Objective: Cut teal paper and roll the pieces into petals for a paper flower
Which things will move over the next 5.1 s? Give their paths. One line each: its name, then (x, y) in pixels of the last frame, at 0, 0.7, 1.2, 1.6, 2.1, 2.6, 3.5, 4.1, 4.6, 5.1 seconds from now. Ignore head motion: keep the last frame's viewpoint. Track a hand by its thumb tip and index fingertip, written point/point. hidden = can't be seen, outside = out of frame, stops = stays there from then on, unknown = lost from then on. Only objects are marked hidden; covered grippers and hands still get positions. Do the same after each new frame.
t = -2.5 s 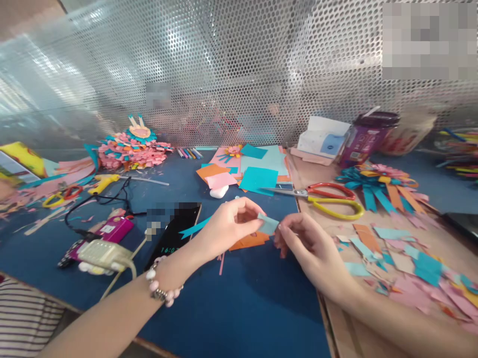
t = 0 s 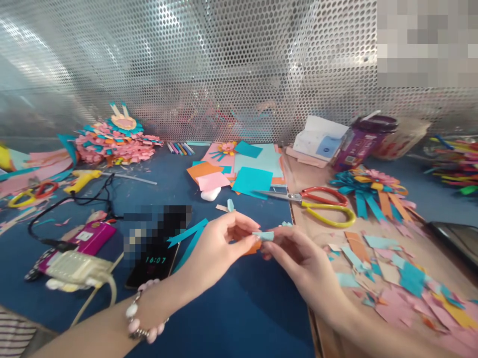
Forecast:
small light teal paper piece: (265, 236) (271, 245) (270, 246) (269, 240) (265, 234) (261, 240) (262, 245) (263, 242) stops
left hand: (259, 236)/(258, 232) (262, 244)/(264, 241) (263, 247)/(265, 243) (262, 236)/(264, 235) (264, 235)/(264, 232) (267, 243)/(265, 233) (270, 249)/(263, 239) (262, 242)/(268, 236) (258, 239)/(265, 228) (265, 247)/(268, 234)
right hand: (269, 242)/(267, 238) (267, 249)/(274, 262) (269, 249)/(278, 267) (273, 245)/(272, 259) (268, 248)/(259, 237) (266, 249)/(262, 237) (260, 254)/(255, 240) (267, 243)/(258, 243) (266, 243)/(259, 241) (267, 240)/(262, 247)

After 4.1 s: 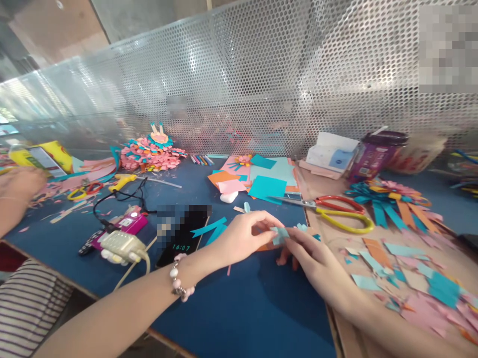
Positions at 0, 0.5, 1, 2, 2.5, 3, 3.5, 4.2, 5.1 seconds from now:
right hand: (283, 236)/(274, 239) (282, 235)/(275, 237) (283, 233)/(278, 243) (285, 239)/(280, 251) (286, 234)/(283, 253) (282, 237)/(283, 254) (284, 238)/(283, 245) (281, 238)/(284, 256) (281, 236)/(284, 253)

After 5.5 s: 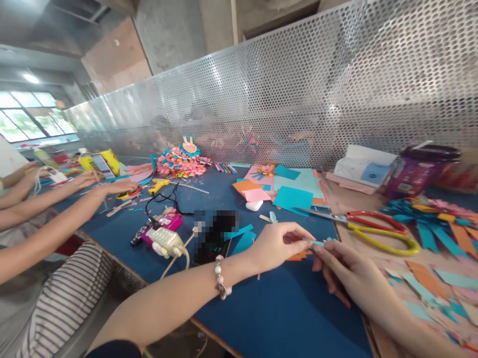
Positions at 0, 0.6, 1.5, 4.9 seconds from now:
small light teal paper piece: (317, 244) (314, 244) (316, 245) (309, 231)
left hand: (313, 244)/(317, 242) (314, 244)/(319, 239) (313, 245)/(318, 242) (306, 229)/(306, 228)
right hand: (315, 246)/(318, 265) (314, 247)/(317, 266) (316, 246)/(317, 262) (343, 238)/(339, 222)

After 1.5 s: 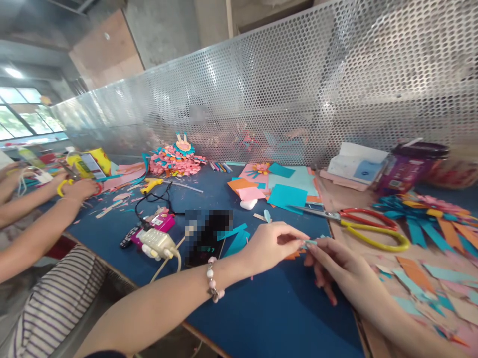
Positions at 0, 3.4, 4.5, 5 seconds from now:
small light teal paper piece: (308, 244) (302, 230) (309, 240) (308, 240)
left hand: (306, 243)/(311, 241) (299, 228)/(299, 227) (306, 241)/(306, 238) (306, 243)/(307, 240)
right hand: (309, 245)/(309, 260) (335, 236)/(332, 220) (313, 241)/(310, 247) (313, 242)/(309, 247)

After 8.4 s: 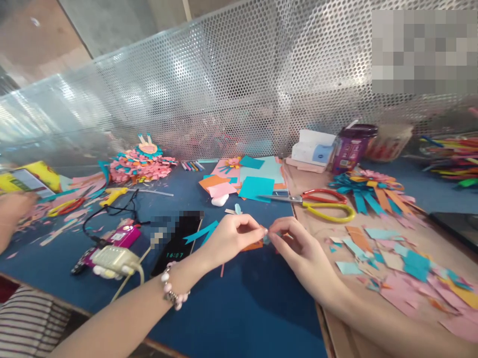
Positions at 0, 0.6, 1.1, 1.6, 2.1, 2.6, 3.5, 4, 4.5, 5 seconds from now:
small light teal paper piece: (266, 237) (273, 230) (267, 226) (264, 225) (262, 226) (263, 227) (265, 228) (266, 230) (268, 234) (269, 235)
left hand: (267, 231)/(264, 238) (266, 226)/(266, 222) (263, 226)/(260, 224) (262, 222)/(261, 222) (266, 229)/(265, 227) (265, 221)/(266, 220) (266, 230)/(272, 214) (268, 230)/(259, 224) (269, 235)/(265, 233) (271, 242)/(267, 235)
right hand: (273, 232)/(271, 237) (275, 229)/(272, 226) (274, 229)/(272, 229) (273, 230)/(271, 230) (271, 231)/(269, 232) (275, 237)/(262, 232) (271, 235)/(272, 246) (273, 233)/(274, 243) (273, 234)/(276, 247) (274, 235)/(278, 248)

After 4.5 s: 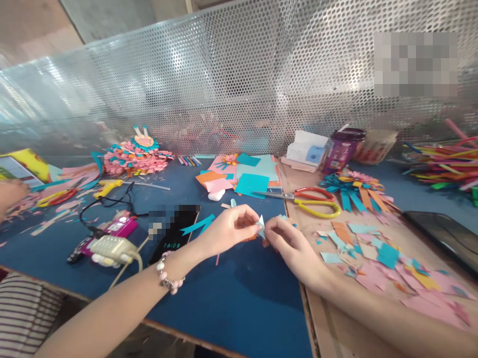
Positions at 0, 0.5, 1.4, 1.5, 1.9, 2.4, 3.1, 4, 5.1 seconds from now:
left hand: (262, 228)/(259, 226) (264, 234)/(261, 228) (264, 233)/(264, 218) (263, 232)/(262, 216) (264, 234)/(262, 219) (264, 232)/(263, 220) (265, 232)/(264, 220) (263, 227)/(259, 219) (261, 223)/(259, 221)
right hand: (266, 227)/(268, 239) (267, 228)/(270, 240) (264, 231)/(270, 247) (264, 231)/(270, 246) (266, 227)/(275, 244) (267, 226)/(274, 241) (266, 225)/(270, 233) (267, 225)/(265, 230) (267, 222)/(265, 227)

